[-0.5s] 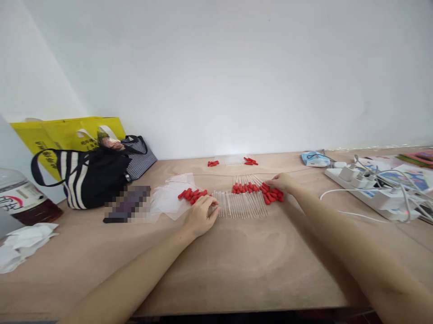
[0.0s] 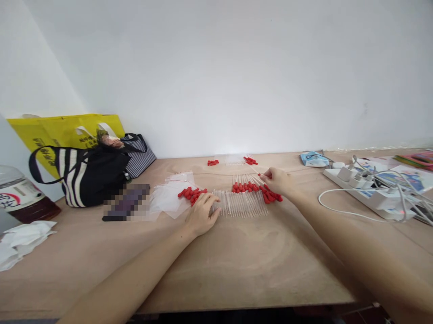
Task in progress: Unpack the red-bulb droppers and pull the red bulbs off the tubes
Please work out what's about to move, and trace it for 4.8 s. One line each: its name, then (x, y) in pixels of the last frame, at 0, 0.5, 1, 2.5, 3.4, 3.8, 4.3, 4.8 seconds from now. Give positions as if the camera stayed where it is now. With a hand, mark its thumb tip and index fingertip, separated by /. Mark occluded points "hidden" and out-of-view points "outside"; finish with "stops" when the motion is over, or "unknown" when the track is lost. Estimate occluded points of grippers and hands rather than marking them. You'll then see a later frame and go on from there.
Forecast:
clear dropper tube: (260, 176) (231, 209) (229, 211) (230, 193) hidden hidden hidden hidden
red rubber bulb: (261, 176) (241, 208) (240, 211) (274, 186) hidden hidden hidden hidden
clear dropper tube: hidden hidden hidden hidden (257, 181) (242, 181) (235, 210) (232, 213)
red rubber bulb: hidden hidden hidden hidden (261, 187) (255, 185) (245, 209) (243, 212)
left hand: (218, 208)/(220, 203) (229, 210)/(232, 206) (229, 209)/(230, 212) (232, 196)/(232, 195) (216, 206)/(216, 202) (218, 203)/(218, 196) (230, 210)/(233, 208) (225, 209)/(229, 213)
right hand: (262, 178)/(264, 182) (244, 209)/(238, 205) (243, 210)/(241, 211) (270, 183)/(274, 187) (261, 185)/(264, 185) (252, 183)/(252, 185) (241, 211)/(242, 210) (242, 215)/(242, 213)

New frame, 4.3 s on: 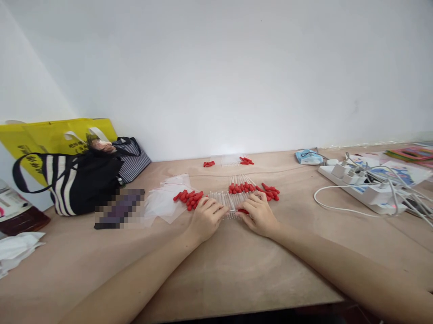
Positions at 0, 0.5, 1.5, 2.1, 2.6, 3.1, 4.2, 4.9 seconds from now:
clear dropper tube: (231, 212) (229, 214) (212, 192) (216, 203) hidden hidden hidden hidden
red rubber bulb: (242, 211) (239, 214) (274, 176) (266, 180) hidden hidden hidden hidden
clear dropper tube: hidden hidden hidden hidden (253, 181) (254, 181) (230, 212) (228, 216)
red rubber bulb: hidden hidden hidden hidden (255, 187) (256, 187) (240, 212) (239, 217)
left hand: (227, 212)/(230, 209) (222, 212)/(225, 215) (212, 200)/(213, 200) (219, 199)/(214, 196) (211, 206)/(213, 203) (212, 206)/(214, 206) (229, 212)/(234, 209) (229, 215)/(233, 216)
right hand: (237, 212)/(239, 211) (239, 217)/(239, 214) (266, 177)/(268, 178) (260, 182)/(263, 186) (257, 183)/(259, 184) (257, 185)/(259, 185) (242, 212)/(237, 208) (242, 218)/(240, 216)

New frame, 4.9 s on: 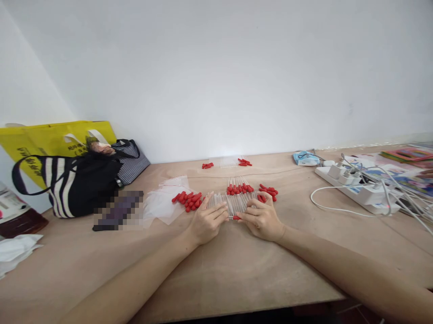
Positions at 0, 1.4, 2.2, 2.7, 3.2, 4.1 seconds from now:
clear dropper tube: (226, 218) (209, 203) hidden hidden hidden hidden
red rubber bulb: (237, 218) (259, 183) hidden hidden hidden hidden
clear dropper tube: hidden hidden (248, 183) (254, 179) (235, 193) (236, 208)
red rubber bulb: hidden hidden (249, 188) (247, 181) (219, 197) (203, 208)
left hand: (227, 217)/(230, 217) (209, 203)/(209, 197) (205, 206)/(207, 205) (224, 196)/(227, 197) (223, 200)/(226, 198) (203, 212)/(208, 214)
right hand: (240, 219)/(237, 217) (254, 185)/(258, 189) (249, 193)/(250, 186) (249, 182)/(251, 178) (242, 203)/(243, 194) (240, 211)/(239, 212)

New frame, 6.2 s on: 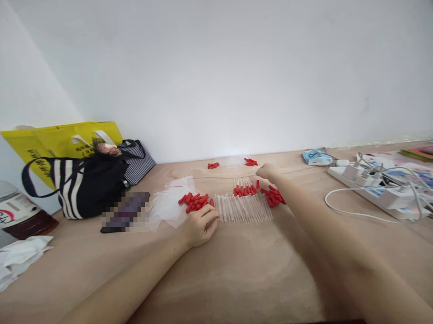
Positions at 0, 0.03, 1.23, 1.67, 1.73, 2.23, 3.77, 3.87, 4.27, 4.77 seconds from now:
clear dropper tube: (257, 174) (257, 174) (245, 216) (252, 210) (249, 208) (251, 205) hidden hidden hidden hidden
red rubber bulb: (257, 184) (257, 184) (235, 216) (220, 210) (215, 208) (183, 203) hidden hidden hidden hidden
clear dropper tube: hidden hidden hidden hidden hidden hidden (250, 182) (254, 180) (257, 191) (247, 214)
red rubber bulb: hidden hidden hidden hidden hidden hidden (253, 191) (253, 190) (247, 201) (238, 216)
left hand: (216, 219)/(220, 218) (216, 218)/(220, 217) (237, 219)/(237, 217) (224, 211)/(226, 211) (216, 205)/(219, 203) (186, 205)/(181, 203) (252, 224)/(248, 208) (251, 223)/(247, 209) (240, 215)/(238, 200) (237, 220)/(240, 213)

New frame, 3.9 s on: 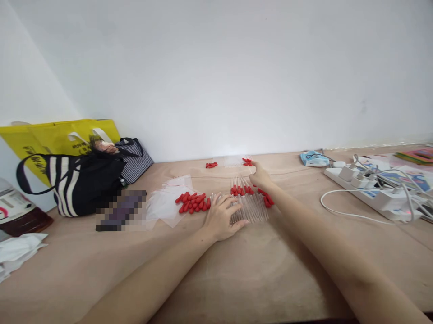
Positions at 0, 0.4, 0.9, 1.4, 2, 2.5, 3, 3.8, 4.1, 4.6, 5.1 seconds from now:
clear dropper tube: (252, 180) (254, 191) (244, 214) (244, 218) (253, 213) (257, 199) (255, 204) hidden hidden hidden hidden
red rubber bulb: (251, 190) (244, 201) (234, 216) (234, 220) (218, 211) (183, 194) hidden hidden hidden hidden hidden
clear dropper tube: hidden hidden hidden hidden hidden hidden hidden (247, 183) (249, 182) (254, 210) (253, 218)
red rubber bulb: hidden hidden hidden hidden hidden hidden hidden (247, 190) (245, 190) (240, 215) (241, 221)
left hand: (248, 223)/(245, 209) (237, 215)/(235, 200) (234, 219)/(237, 213) (234, 221)/(239, 218) (218, 210)/(221, 211) (189, 195)/(186, 195) (219, 212)/(218, 206) (260, 222)/(246, 197) (255, 222)/(243, 201) (242, 220)/(240, 215) (243, 223)/(241, 223)
right hand: (253, 177)/(249, 170) (255, 196)/(249, 193) (246, 213)/(243, 215) (246, 218)/(238, 219) (253, 213)/(249, 211) (261, 197)/(254, 194) (256, 206)/(252, 201) (248, 188)/(250, 189) (250, 178)/(248, 178) (250, 213)/(251, 211) (262, 221)/(255, 217)

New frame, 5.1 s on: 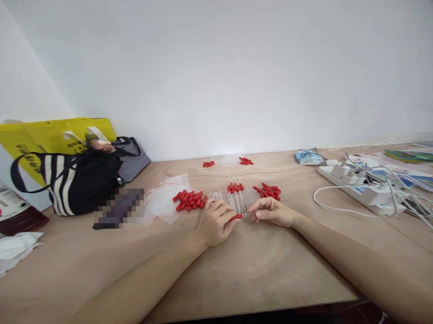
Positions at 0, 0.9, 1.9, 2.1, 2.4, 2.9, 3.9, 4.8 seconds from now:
clear dropper tube: (248, 214) (235, 214) (247, 200) (253, 194) (252, 198) (251, 199) hidden hidden
red rubber bulb: (236, 217) (225, 215) (204, 206) (191, 192) (181, 191) (177, 193) hidden hidden
red-bulb dropper: hidden hidden hidden hidden hidden hidden (241, 182) (234, 208)
left hand: (238, 219)/(237, 219) (222, 214)/(226, 215) (202, 208)/(207, 205) (190, 196)/(193, 189) (184, 194)/(182, 186) (180, 191)/(179, 188) (201, 205)/(205, 203) (226, 216)/(227, 203)
right hand: (257, 217)/(250, 213) (240, 215)/(238, 215) (251, 201)/(247, 199) (258, 195)/(251, 190) (257, 199)/(253, 196) (255, 195)/(251, 194) (242, 174)/(240, 178) (239, 209)/(241, 206)

